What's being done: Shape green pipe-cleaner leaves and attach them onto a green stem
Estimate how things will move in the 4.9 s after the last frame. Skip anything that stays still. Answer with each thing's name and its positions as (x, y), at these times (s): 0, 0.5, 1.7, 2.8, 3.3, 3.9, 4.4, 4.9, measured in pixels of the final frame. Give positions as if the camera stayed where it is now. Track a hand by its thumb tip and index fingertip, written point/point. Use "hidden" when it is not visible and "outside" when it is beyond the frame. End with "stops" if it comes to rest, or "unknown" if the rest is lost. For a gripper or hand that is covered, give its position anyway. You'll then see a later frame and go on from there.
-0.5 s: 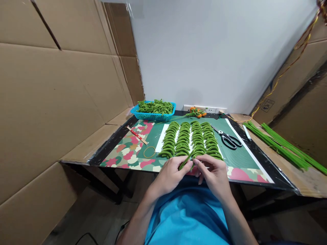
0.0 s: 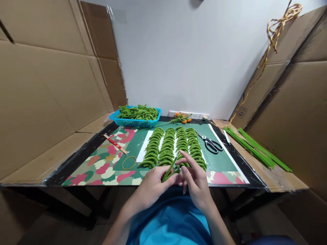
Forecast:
green pipe-cleaner leaf bundle: (170, 171) (168, 167) (167, 170) (168, 174) (167, 175) (165, 172) (164, 171) (162, 172)
left hand: (178, 174)/(173, 184) (174, 166)/(170, 177) (176, 170)/(176, 170) (178, 174)/(179, 175) (177, 173)/(177, 177) (175, 169)/(173, 173) (174, 167)/(171, 169) (172, 170)/(170, 172)
right hand: (180, 167)/(177, 152) (179, 166)/(174, 162) (177, 168)/(177, 182) (177, 168)/(182, 186) (176, 168)/(179, 186) (175, 170)/(176, 181) (179, 169)/(175, 170) (177, 173)/(168, 169)

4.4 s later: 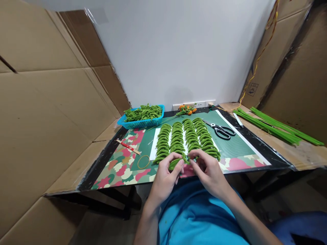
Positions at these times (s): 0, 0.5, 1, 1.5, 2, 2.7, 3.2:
right hand: (191, 159)/(187, 161) (189, 163)/(180, 161) (188, 165)/(181, 160) (189, 167)/(184, 161) (195, 173)/(187, 166) (175, 226)/(157, 202) (186, 172)/(180, 172)

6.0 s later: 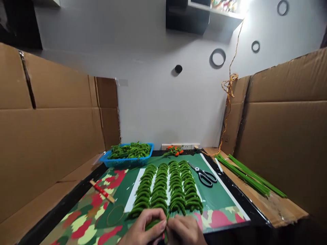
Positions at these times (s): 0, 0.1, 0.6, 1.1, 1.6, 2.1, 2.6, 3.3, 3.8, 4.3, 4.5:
green pipe-cleaner leaf bundle: (155, 225) (157, 227) (163, 223) (163, 223) (161, 224) (161, 225) (161, 223) (160, 228) (159, 228) (158, 230) (158, 232)
left hand: (163, 224)/(163, 226) (168, 224)/(165, 231) (171, 223)/(170, 223) (173, 221)/(170, 230) (172, 221)/(170, 230) (172, 220)/(170, 229) (172, 218)/(170, 225) (173, 222)/(170, 229) (172, 222)/(170, 225) (171, 224)/(169, 228) (172, 228)/(171, 232)
right hand: (171, 226)/(170, 239) (171, 225)/(171, 241) (176, 226)/(171, 229) (178, 223)/(172, 225) (182, 225)/(170, 231) (178, 224)/(171, 231) (176, 226)/(168, 217) (177, 223)/(169, 223) (178, 223)/(170, 220) (174, 224)/(169, 229) (172, 225)/(173, 236)

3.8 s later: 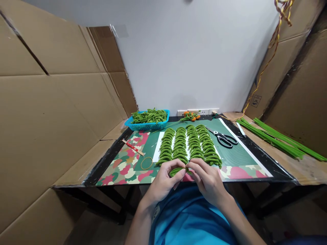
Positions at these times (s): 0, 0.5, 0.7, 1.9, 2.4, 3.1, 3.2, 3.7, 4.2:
green pipe-cleaner leaf bundle: (177, 171) (176, 172) (176, 174) (186, 168) (199, 162) (193, 170) (189, 168) (190, 168) (191, 172)
left hand: (188, 168)/(186, 170) (187, 170)/(185, 172) (188, 172)/(187, 174) (200, 166)/(194, 169) (198, 167)/(203, 169) (201, 161)/(197, 172) (203, 164)/(198, 174) (199, 163)/(198, 165) (200, 166)/(198, 178)
right hand: (193, 169)/(186, 167) (190, 170)/(185, 172) (188, 170)/(189, 177) (195, 159)/(203, 172) (201, 151)/(210, 169) (202, 165)/(201, 176) (201, 165)/(202, 177) (201, 157)/(208, 172) (199, 166)/(199, 177)

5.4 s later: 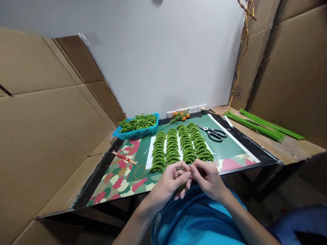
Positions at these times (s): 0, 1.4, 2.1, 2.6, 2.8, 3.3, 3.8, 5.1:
green pipe-cleaner leaf bundle: (182, 184) hidden hidden hidden (181, 172) (188, 166) (186, 166) (184, 170)
left hand: (194, 171)/(190, 176) (189, 173)/(192, 175) (189, 166)/(183, 177) (189, 170)/(190, 179) (191, 167)/(190, 172) (195, 171)/(192, 177) (189, 170)/(187, 168) (194, 176)/(190, 181)
right hand: (189, 167)/(194, 178) (189, 164)/(195, 175) (188, 168)/(189, 176) (189, 160)/(195, 172) (190, 161)/(194, 171) (193, 155)/(197, 166) (193, 163)/(184, 159) (191, 168)/(179, 164)

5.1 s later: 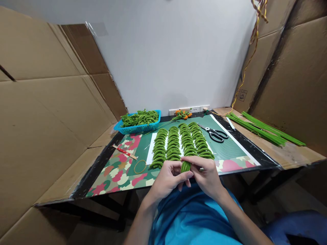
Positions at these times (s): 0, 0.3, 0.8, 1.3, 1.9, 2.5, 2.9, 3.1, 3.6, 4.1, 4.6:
green pipe-cleaner leaf bundle: (185, 167) (187, 163) (189, 159) (195, 162) (191, 160) (193, 163) (191, 160) (189, 163) (192, 166) stops
left hand: (195, 173)/(190, 178) (190, 167)/(185, 171) (186, 157)/(187, 164) (192, 164)/(187, 177) (188, 160)/(184, 175) (189, 162)/(186, 172) (187, 161)/(185, 171) (186, 161)/(182, 172) (188, 163)/(186, 172) (190, 164)/(184, 175) (190, 164)/(185, 176)
right hand: (191, 166)/(180, 161) (192, 164)/(183, 158) (188, 164)/(183, 155) (193, 159)/(187, 158) (192, 161)/(188, 155) (195, 163)/(190, 160) (191, 166)/(187, 157) (189, 168)/(185, 158) (194, 166)/(186, 164) (195, 164)/(187, 154) (196, 161)/(188, 153)

